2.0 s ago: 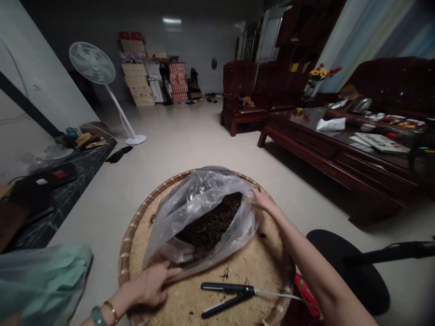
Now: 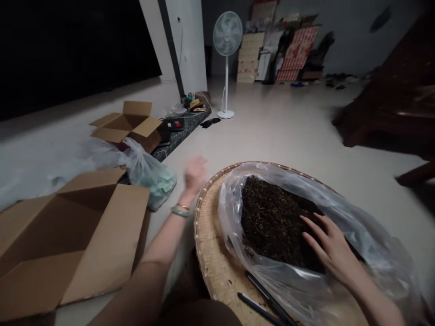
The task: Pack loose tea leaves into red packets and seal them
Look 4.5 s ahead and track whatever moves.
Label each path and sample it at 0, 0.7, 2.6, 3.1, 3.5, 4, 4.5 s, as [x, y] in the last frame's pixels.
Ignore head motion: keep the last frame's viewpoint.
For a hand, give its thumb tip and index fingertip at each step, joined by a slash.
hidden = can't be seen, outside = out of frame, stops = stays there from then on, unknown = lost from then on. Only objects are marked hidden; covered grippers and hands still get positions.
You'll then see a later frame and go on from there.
large clear bag of tea leaves: [292, 231] [294, 235] [277, 234] [277, 234] [280, 241] [273, 231] [268, 228]
round woven bamboo tray: [292, 258] [292, 258] [292, 258] [268, 260] [274, 272] [278, 280] [292, 317]
large open cardboard box: [65, 240] [111, 226] [182, 192] stops
left hand: [205, 167]/[205, 162] [159, 237]/[154, 243] [221, 272]/[224, 271] [200, 201]/[199, 195] [201, 216]/[202, 206] [202, 220]/[198, 207] unknown
right hand: [308, 236]/[303, 219] [314, 245]/[311, 232] unknown

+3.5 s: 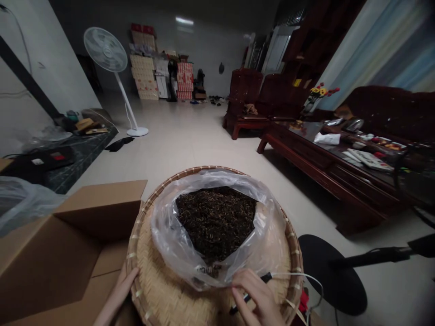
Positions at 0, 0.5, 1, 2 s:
large clear bag of tea leaves: [215, 226] [212, 223] [207, 222] [198, 230]
round woven bamboo tray: [215, 254] [215, 257] [221, 273] [221, 273]
right hand: [242, 290]/[237, 297] [185, 255]/[181, 238] [170, 287]/[172, 272] [214, 265]/[217, 238]

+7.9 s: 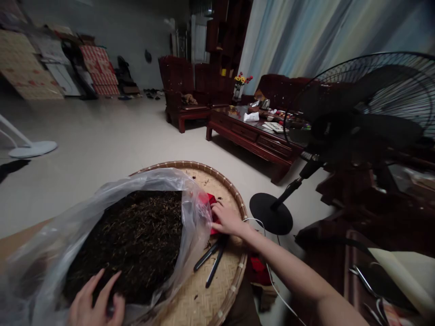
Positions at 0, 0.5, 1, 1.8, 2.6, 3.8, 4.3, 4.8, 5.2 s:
stack of red packets: [210, 210] [215, 203] [221, 193] [134, 293] [165, 250] [123, 309] [128, 285] [114, 288] [92, 290]
left hand: [118, 290]/[118, 273] [117, 293]/[119, 274] [115, 303]/[103, 289] [123, 321]/[115, 257] outside outside/[150, 297] [136, 314]/[138, 280] [110, 314]/[124, 275] [94, 299]/[112, 269]

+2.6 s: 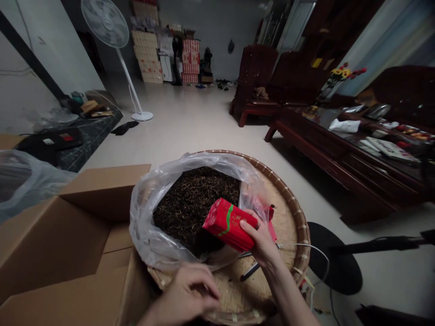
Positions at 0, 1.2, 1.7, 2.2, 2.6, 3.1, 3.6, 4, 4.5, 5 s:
stack of red packets: [231, 225] [204, 251] [196, 234] [190, 230] [181, 223] [164, 205] [161, 195] stops
red packet with green stripe: hidden hidden hidden hidden hidden [203, 219] [201, 225] [202, 231] [197, 220] [207, 222]
red packet with green stripe: hidden hidden hidden hidden hidden hidden hidden hidden [181, 215] [169, 214]
left hand: [223, 302]/[222, 298] [201, 273]/[214, 254] [199, 259]/[200, 234] [188, 246]/[193, 224] [183, 230]/[188, 216] [164, 208]/[154, 194] [158, 200]/[151, 187] [176, 208]/[173, 196] [180, 204]/[182, 207] [198, 218]/[204, 216]
right hand: [239, 223]/[241, 215] [213, 243]/[196, 220] unknown

